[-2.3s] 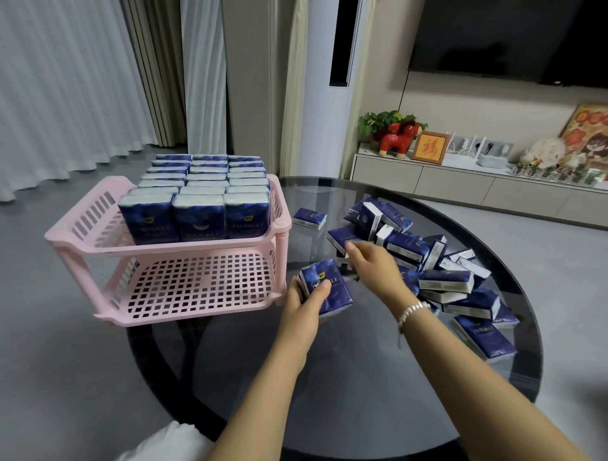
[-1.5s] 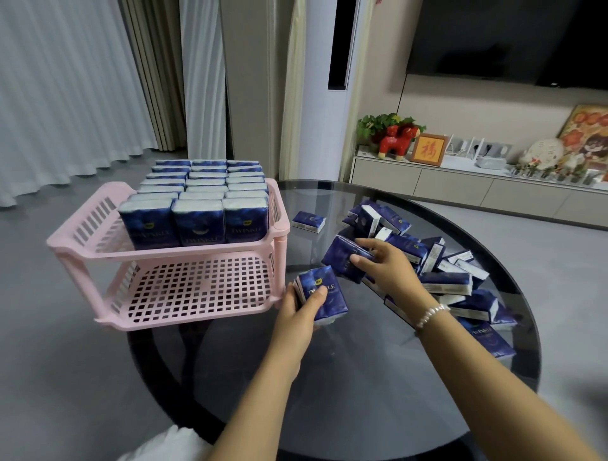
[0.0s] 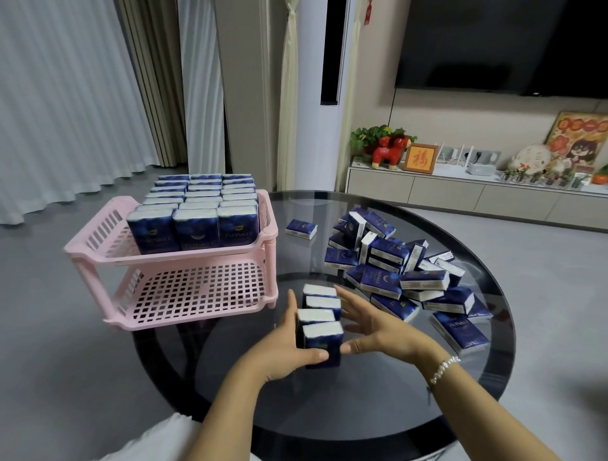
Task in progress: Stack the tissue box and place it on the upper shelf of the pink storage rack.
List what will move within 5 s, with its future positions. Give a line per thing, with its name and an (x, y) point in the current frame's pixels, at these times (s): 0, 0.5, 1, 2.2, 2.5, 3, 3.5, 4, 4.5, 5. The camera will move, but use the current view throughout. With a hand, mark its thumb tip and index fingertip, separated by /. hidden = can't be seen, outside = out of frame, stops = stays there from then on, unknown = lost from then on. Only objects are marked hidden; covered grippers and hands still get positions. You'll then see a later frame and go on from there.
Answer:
stack of blue tissue packs: (320, 318) (317, 320) (301, 300) (111, 175) (139, 203) (145, 214) (127, 201) stops
blue tissue pack: (323, 344) (320, 343) (304, 318) (102, 189) (134, 217) (139, 224) (120, 217) stops
left hand: (330, 353)/(291, 287) (327, 347)/(294, 290) (309, 322)/(302, 271) (99, 176)/(95, 136) (129, 209)/(107, 167) (136, 217)/(131, 172) (108, 178)/(113, 157) (265, 219)/(277, 206) (397, 295)/(398, 285) (427, 278)/(417, 266)
right hand: (340, 352)/(330, 286) (330, 342)/(324, 290) (316, 313)/(301, 277) (101, 178)/(119, 134) (121, 201)/(138, 165) (127, 195)/(136, 177) (136, 175)/(141, 164) (295, 221)/(287, 214) (431, 300)/(429, 281) (439, 280)/(446, 264)

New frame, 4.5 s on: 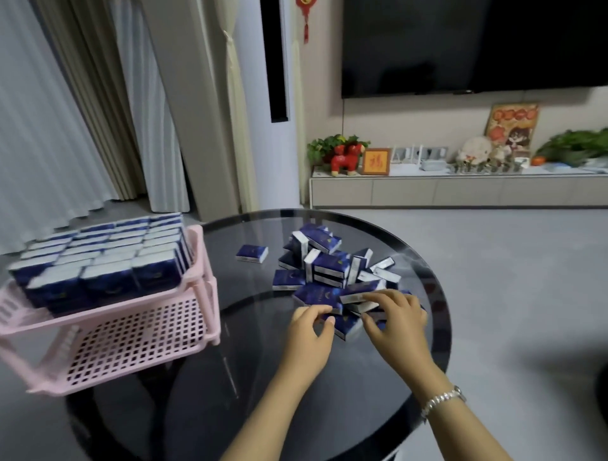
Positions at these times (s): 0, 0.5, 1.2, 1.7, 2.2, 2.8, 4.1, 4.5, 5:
blue tissue pack: hidden (335, 291) (283, 315) (272, 324) (244, 328) (239, 337) (249, 331) (250, 335) (243, 332)
blue tissue pack: (361, 292) (361, 291) (303, 311) (297, 315) (293, 320) (287, 308) (251, 325) (253, 329) (246, 328)
blue tissue pack: hidden hidden hidden hidden (312, 331) (312, 331) (307, 326) (292, 308) (256, 320)
left hand: (330, 314)/(333, 303) (362, 290)/(356, 278) (291, 314)/(289, 299) (292, 334)/(281, 314) (248, 323)/(241, 310) (243, 331)/(241, 328) (247, 325)/(247, 320) (254, 326)/(252, 322) (251, 321)/(249, 323)
right hand: (363, 313)/(361, 294) (374, 290)/(382, 272) (304, 308)/(309, 299) (285, 315)/(293, 312) (299, 290)/(302, 284) (289, 306)/(301, 310) (305, 326)/(316, 312) (295, 307)/(294, 299) (260, 319)/(252, 320)

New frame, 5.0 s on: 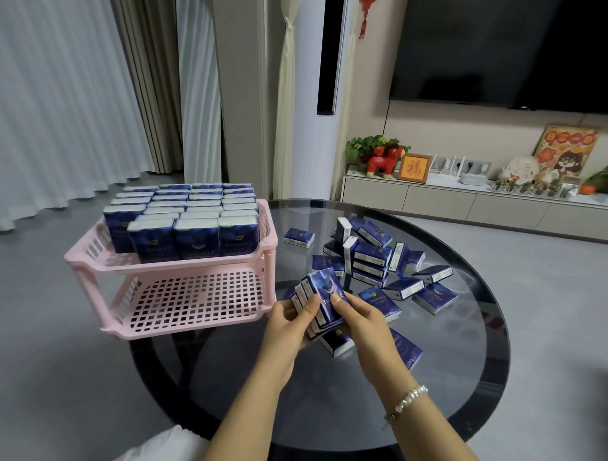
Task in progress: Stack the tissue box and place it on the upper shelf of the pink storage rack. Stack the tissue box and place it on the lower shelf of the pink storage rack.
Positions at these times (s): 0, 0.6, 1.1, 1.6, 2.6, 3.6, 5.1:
blue tissue pack: (313, 306) (254, 272) (103, 214) (88, 214) (120, 226) (122, 215) (122, 215)
blue tissue pack: (326, 297) (255, 275) (98, 217) (84, 217) (124, 246) (116, 244) (116, 244)
blue tissue pack: (337, 342) (337, 342) (337, 342) (337, 342) (337, 342) (337, 342) (320, 327)
blue tissue pack: (405, 350) (405, 350) hidden hidden hidden hidden (344, 330)
left hand: (321, 297)/(312, 300) (256, 273)/(248, 259) (84, 216)/(102, 198) (76, 217)/(83, 193) (122, 235)/(122, 196) (319, 306)/(327, 297) (317, 327)/(307, 328)
right hand: (331, 296)/(321, 296) (265, 264)/(259, 241) (100, 204)/(109, 164) (66, 207)/(95, 187) (113, 221)/(121, 198) (338, 312)/(330, 292) (345, 317)/(339, 306)

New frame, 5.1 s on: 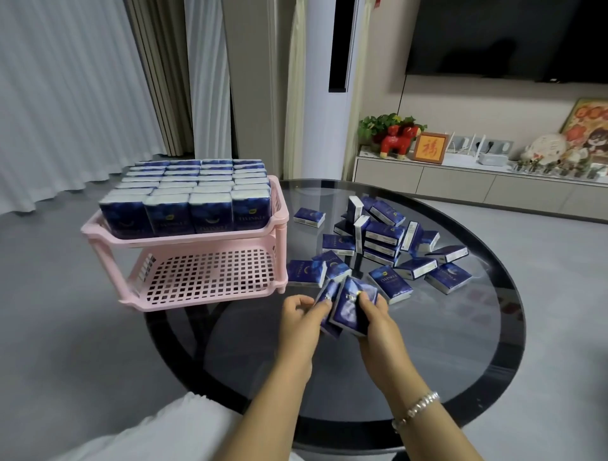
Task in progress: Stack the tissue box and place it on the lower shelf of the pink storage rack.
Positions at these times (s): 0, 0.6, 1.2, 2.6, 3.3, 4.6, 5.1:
blue tissue pack: (330, 304) (293, 300) (292, 300) (304, 294) (313, 301) (322, 295) (297, 291)
blue tissue pack: (354, 305) (298, 297) (295, 298) hidden hidden (325, 302) (300, 294)
blue tissue pack: (306, 273) (306, 271) (321, 266) (308, 288) (314, 294) (327, 312) (302, 301)
blue tissue pack: (329, 260) (329, 260) hidden (325, 262) (360, 277) (331, 334) (307, 323)
left hand: (326, 303)/(316, 304) (292, 291)/(293, 285) (290, 289)/(288, 281) (305, 286)/(295, 269) (312, 289)/(298, 270) (335, 343)/(295, 278) (313, 334)/(295, 280)
right hand: (355, 294)/(350, 284) (324, 264)/(329, 264) (326, 263)/(331, 253) (327, 269)/(339, 274) (369, 262)/(363, 253) (344, 345)/(331, 277) (319, 322)/(309, 271)

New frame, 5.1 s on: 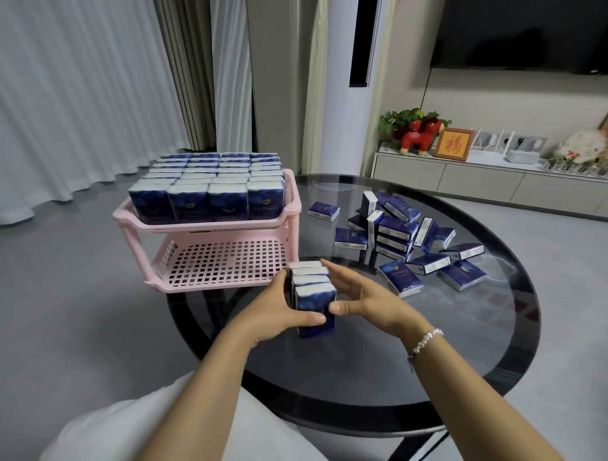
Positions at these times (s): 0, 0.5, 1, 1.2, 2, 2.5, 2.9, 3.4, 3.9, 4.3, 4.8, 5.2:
blue tissue pack: (307, 279) (258, 253) (269, 241) (270, 240) (274, 239) stops
blue tissue pack: (310, 282) (260, 253) hidden hidden hidden hidden hidden hidden hidden hidden hidden hidden
blue tissue pack: (312, 289) (262, 259) hidden hidden hidden hidden hidden hidden hidden hidden hidden hidden
blue tissue pack: (315, 310) (265, 272) (270, 251) (271, 249) stops
blue tissue pack: (400, 278) (400, 278) (400, 278) (400, 278) (400, 278) (400, 278) (400, 278) (399, 275) (357, 277) (354, 278) (353, 279) (347, 274)
blue tissue pack: (428, 264) (428, 264) (428, 264) (428, 264) (428, 264) (428, 264) (428, 264) (428, 264) (428, 264) (432, 262) (419, 266) (391, 267)
left hand: (320, 321)/(306, 270) (273, 279)/(244, 243) (275, 258)/(264, 234) (283, 253)/(265, 232) (280, 252)/(270, 230) (277, 256)/(263, 234) (280, 265)/(274, 254) (353, 285)/(349, 281) (356, 279)/(345, 268) (349, 277)/(337, 255) (349, 279)/(336, 256) (344, 272)/(338, 264)
right hand: (327, 310)/(319, 262) (291, 263)/(290, 249) (289, 265)/(288, 256) (290, 265)/(290, 255) (289, 265)/(289, 254) (289, 264)/(289, 256) (314, 269)/(313, 258) (399, 280)/(414, 269) (358, 292)/(370, 271) (422, 254)/(450, 251) (404, 272)/(432, 255) (395, 261)/(396, 248)

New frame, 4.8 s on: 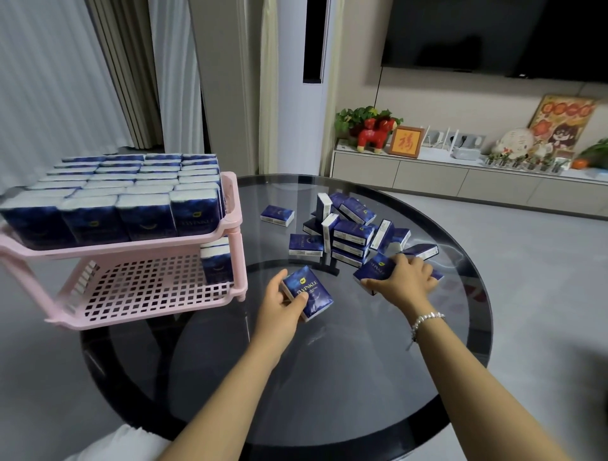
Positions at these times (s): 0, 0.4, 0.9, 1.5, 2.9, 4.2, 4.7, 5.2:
blue tissue pack: (308, 293) (301, 288) (294, 284) (270, 290) (276, 307) (197, 286) (213, 265) (219, 266)
blue tissue pack: (376, 271) (348, 276) (305, 284) (279, 286) (284, 306) (201, 293) (214, 271) (220, 272)
blue tissue pack: (306, 245) (306, 245) (306, 245) (301, 251) (291, 305) (203, 309) (212, 282) (219, 280)
left hand: (303, 293)/(288, 268) (296, 287)/(291, 278) (303, 282)/(298, 271) (274, 281)/(272, 280) (274, 298)/(280, 293) (207, 313)/(191, 276) (213, 281)/(206, 248) (221, 282)/(210, 237)
right hand: (361, 280)/(388, 259) (351, 271)/(352, 256) (307, 271)/(302, 252) (304, 256)/(301, 246) (285, 287)/(278, 272) (248, 278)/(248, 259) (235, 284)/(229, 275) (235, 284)/(231, 275)

